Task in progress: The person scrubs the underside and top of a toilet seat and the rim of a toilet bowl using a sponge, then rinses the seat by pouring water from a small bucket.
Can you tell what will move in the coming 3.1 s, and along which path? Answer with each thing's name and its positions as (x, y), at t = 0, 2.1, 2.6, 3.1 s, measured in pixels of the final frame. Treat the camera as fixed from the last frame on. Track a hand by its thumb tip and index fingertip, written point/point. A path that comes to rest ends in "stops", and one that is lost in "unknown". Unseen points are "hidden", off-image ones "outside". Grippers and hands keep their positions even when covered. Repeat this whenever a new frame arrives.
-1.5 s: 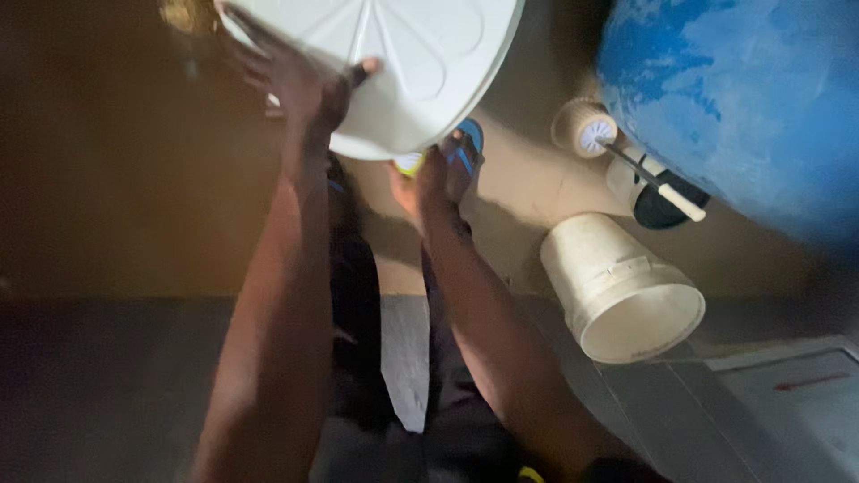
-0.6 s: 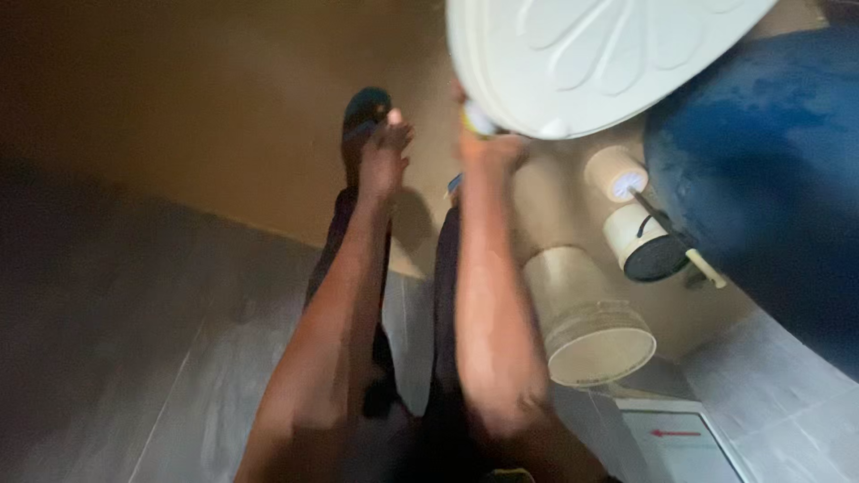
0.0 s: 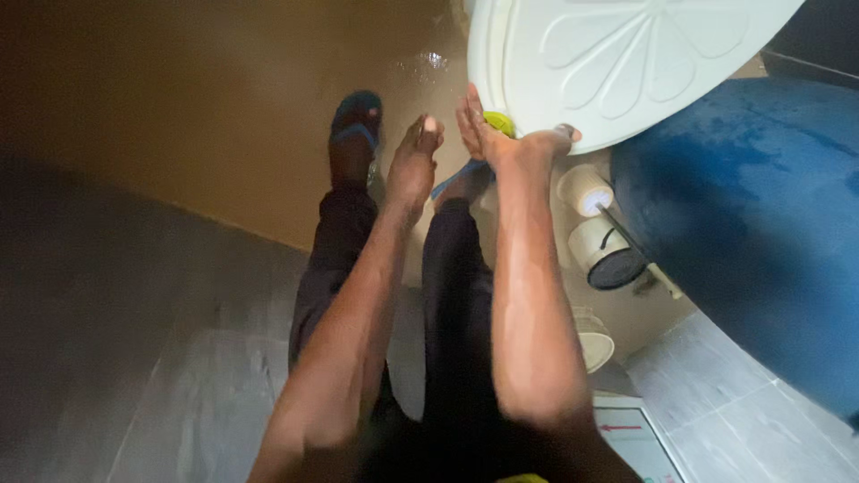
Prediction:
yellow scrub brush: (498, 123) (488, 7) outside outside
left hand: (430, 124)/(423, 116) outside outside outside
right hand: (579, 131)/(493, 109) (500, 198)/(538, 136) (489, 200)/(518, 144) (468, 140)/(511, 65)

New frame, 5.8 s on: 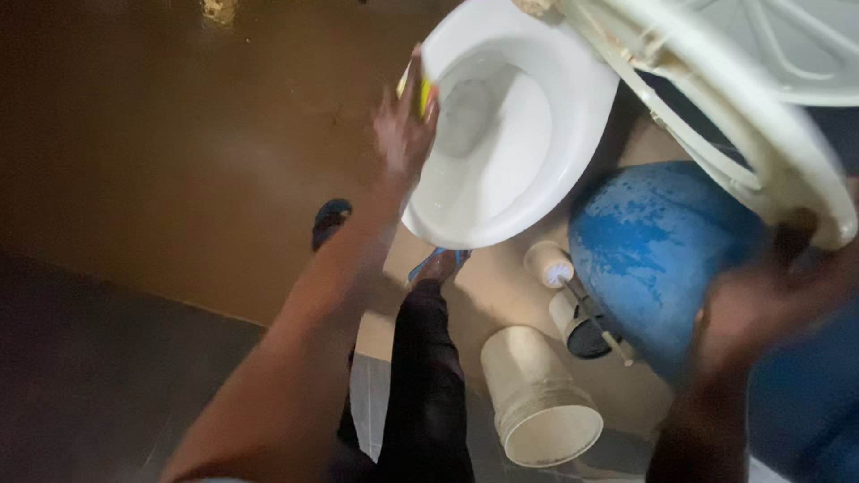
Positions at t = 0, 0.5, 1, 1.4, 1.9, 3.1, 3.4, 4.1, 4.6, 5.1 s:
yellow scrub brush: (417, 91) (389, 107) (391, 120) (392, 130) (435, 251) (577, 270) (633, 347) (677, 405) (742, 366) (728, 378)
cream toilet seat with lid: (711, 101) (833, 130) stops
left hand: (440, 86)/(418, 47) (420, 98)/(393, 64) unknown
right hand: (787, 205)/outside (785, 174)/outside (606, 204)/(631, 188) (521, 239)/(530, 221) (438, 270)/(446, 232) (566, 273)/(598, 244) (634, 342)/(635, 324) (701, 423)/(690, 372) (762, 378)/(756, 338) (757, 388)/(739, 348)

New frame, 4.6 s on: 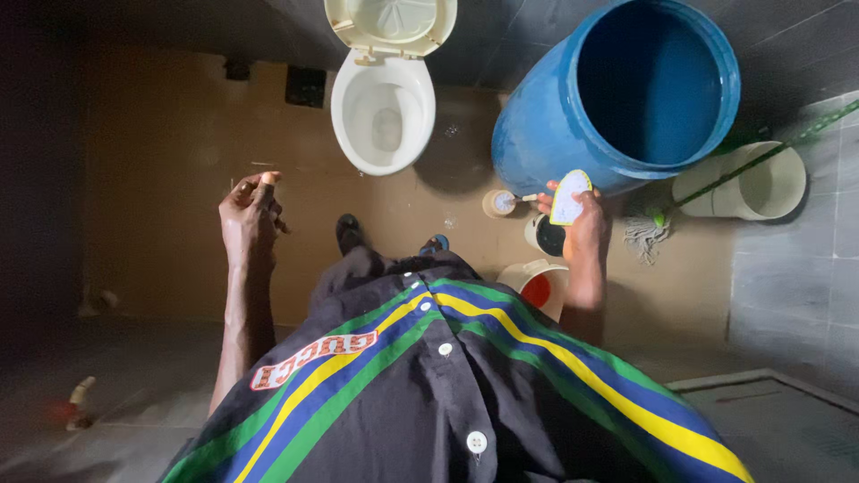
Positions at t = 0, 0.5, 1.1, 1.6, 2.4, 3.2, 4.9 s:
yellow scrub brush: (570, 197) (588, 218) (535, 195) (439, 96) (462, 97) (447, 97) (349, 78)
cream toilet seat with lid: (391, 19) (391, 19) (391, 19) (391, 19) (377, 56) (389, 69) hidden
left hand: (268, 179)/(277, 180) (311, 162)/(319, 170) (339, 126)/(335, 133) (431, 92)/(433, 79) (425, 75)/(437, 88) (425, 90)/(434, 100) unknown
right hand: (578, 195)/(570, 179) (602, 211)/(586, 198) (555, 195)/(541, 188) (449, 101)/(439, 97) (449, 95)/(449, 103) (450, 90)/(446, 94) (357, 62)/(351, 66)

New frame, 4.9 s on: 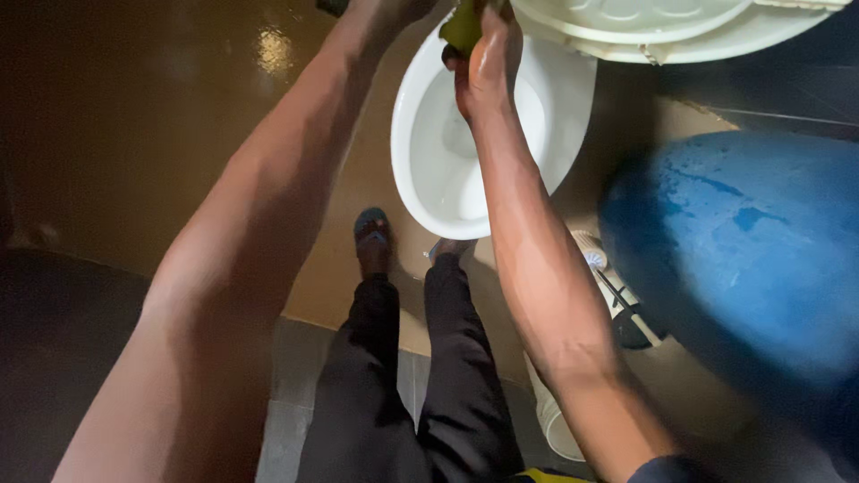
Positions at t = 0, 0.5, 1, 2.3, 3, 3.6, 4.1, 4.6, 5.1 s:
yellow scrub brush: (463, 27) (457, 15) (477, 77) (518, 389) (510, 387) (507, 377) (493, 434) (323, 381) (287, 395)
small orange plastic bucket: (638, 366) (638, 366) (638, 366) (638, 366) (575, 319) (581, 365) (606, 475) outside outside
right hand: (488, 2)/(473, 2) (473, 8)/(472, 5) (475, 98)/(478, 86) (598, 388)/(599, 378) (574, 342)/(574, 348) (574, 389)/(572, 394) outside outside outside

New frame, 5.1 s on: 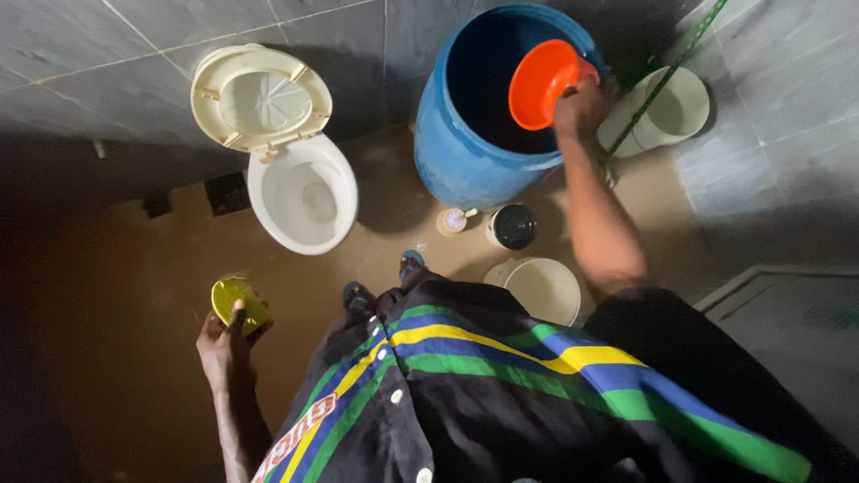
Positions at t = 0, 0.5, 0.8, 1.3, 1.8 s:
yellow scrub brush: (239, 305) (313, 269) (316, 268) (351, 186) (346, 173)
small orange plastic bucket: (546, 85) (499, 108) (500, 75) (384, 156) (340, 177)
left hand: (239, 301)/(237, 294) (314, 265)/(312, 260) (319, 266)/(315, 260) (360, 197)/(342, 186) (340, 207)/(350, 206)
right hand: (567, 86)/(578, 81) (524, 102)/(528, 111) (531, 89)/(527, 88) (419, 154)/(419, 156) (374, 161)/(383, 162)

